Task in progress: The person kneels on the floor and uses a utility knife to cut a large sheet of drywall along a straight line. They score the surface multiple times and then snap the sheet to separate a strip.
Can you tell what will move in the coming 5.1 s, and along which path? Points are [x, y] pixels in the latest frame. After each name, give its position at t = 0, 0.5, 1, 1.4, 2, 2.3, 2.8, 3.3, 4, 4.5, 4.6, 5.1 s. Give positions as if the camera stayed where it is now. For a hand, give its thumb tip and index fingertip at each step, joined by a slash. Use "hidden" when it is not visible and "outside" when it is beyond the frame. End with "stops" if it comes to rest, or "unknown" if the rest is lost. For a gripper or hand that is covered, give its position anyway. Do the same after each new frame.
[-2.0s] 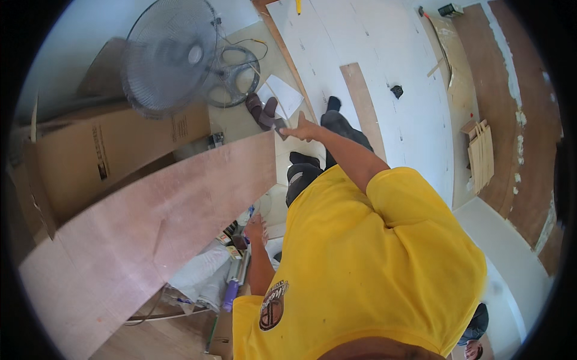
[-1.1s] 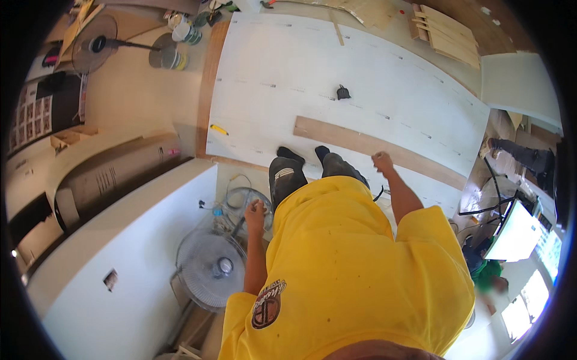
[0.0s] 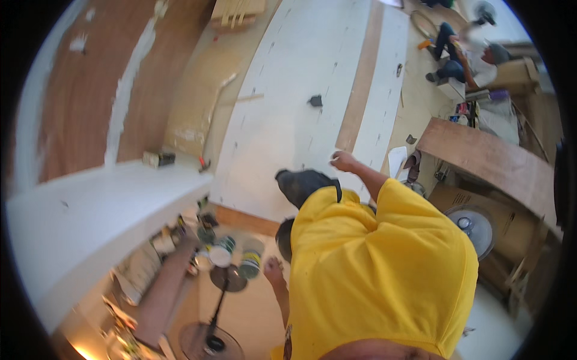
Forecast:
large white sheet: [323, 99] [323, 99] [323, 99] [323, 99] [323, 99] [323, 99] [323, 99] [323, 99] [324, 144] [323, 171] [321, 165] [323, 185]
left hand: [275, 259]/[274, 259] [225, 258]/[225, 255] [249, 273]/[248, 268] [290, 289]/[287, 282] [293, 296]/[288, 293] [290, 296]/[286, 295] [254, 249]/[255, 251] [253, 221]/[249, 221] [242, 195]/[243, 192] [240, 201]/[242, 199] [242, 203]/[244, 201] [238, 186]/[239, 184]
right hand: [331, 165]/[335, 161] [337, 234]/[335, 234] [324, 271]/[324, 271] [322, 276]/[324, 273] [319, 283]/[323, 275] [316, 282]/[318, 278] [322, 264]/[321, 265] [322, 235]/[319, 235] [321, 221]/[322, 218] [330, 226]/[327, 226] [325, 225]/[324, 225] [345, 221]/[345, 217]

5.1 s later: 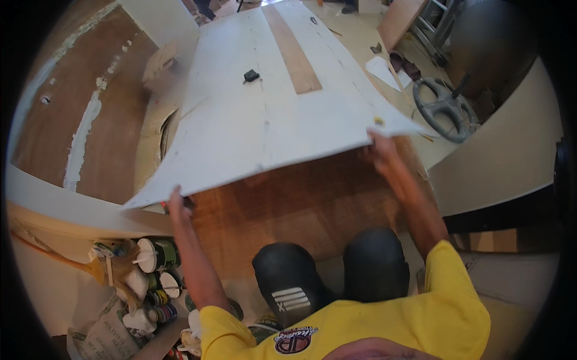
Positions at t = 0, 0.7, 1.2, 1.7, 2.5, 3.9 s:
large white sheet: [273, 90] [292, 116] [289, 110] [289, 121] [291, 133] [283, 133]
long plywood strip: [292, 48] [292, 48] [292, 48] [292, 48] [292, 48] [314, 51]
left hand: [177, 184]/[180, 183] [237, 257]/[238, 258] [252, 277]/[255, 280] [258, 290]/[260, 295] [253, 279]/[252, 287] [303, 90]/[300, 85]
right hand: [367, 130]/[364, 128] [385, 215]/[387, 211] [383, 265]/[387, 265] [384, 265]/[387, 266] [382, 268]/[386, 269] [309, 124]/[328, 110]

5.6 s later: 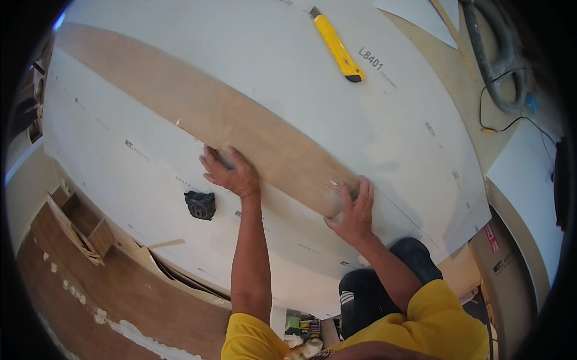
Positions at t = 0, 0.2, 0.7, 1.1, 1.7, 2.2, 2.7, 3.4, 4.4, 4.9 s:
long plywood strip: [207, 103] [205, 103] [208, 100] [206, 101] [169, 87] [154, 77] [153, 73] [185, 97] [177, 96] [178, 90]
yellow utility knife: [337, 45] [337, 45] [337, 45] [337, 45] [337, 45] [232, 10] [228, 17] [231, 13] stops
left hand: [233, 148]/[206, 147] [232, 148]/[207, 146] [231, 147]/[208, 144] [232, 146]/[210, 142] [239, 145]/[219, 138] [254, 145]/[236, 138] [264, 146]/[237, 146] [248, 161]/[225, 153] [251, 161]/[220, 154] [252, 160]/[222, 152]
right hand: [331, 216]/[343, 185] [330, 216]/[342, 185] [329, 216]/[341, 184] [330, 215]/[342, 184] [341, 127]/[363, 92] [263, 31]/[260, 9] [263, 34]/[259, 12] [313, 190]/[323, 145] [290, 192]/[288, 149] [290, 189]/[288, 147]

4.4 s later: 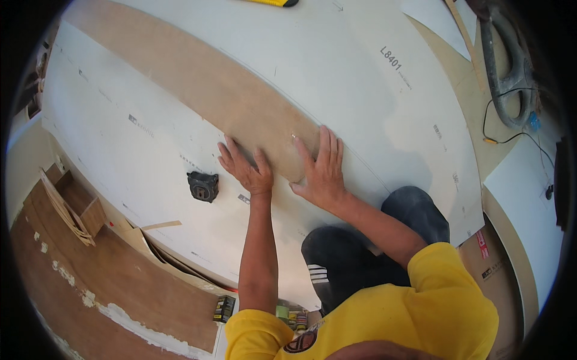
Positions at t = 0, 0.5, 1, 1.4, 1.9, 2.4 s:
long plywood strip: [194, 74] [192, 70] [189, 68] [190, 68] [189, 67] [188, 62]
yellow utility knife: [273, 2] [273, 2] [273, 2] [273, 2] [273, 2] [237, 2]
left hand: [259, 148]/[228, 138] [260, 147]/[230, 137] [262, 148]/[234, 137] [262, 148]/[236, 136] [263, 145]/[237, 134] [263, 93]/[240, 82]
right hand: [296, 182]/[299, 139] [296, 179]/[300, 137] [296, 181]/[301, 138] [297, 181]/[300, 138] [321, 153]/[331, 121] [247, 21]/[244, 7]

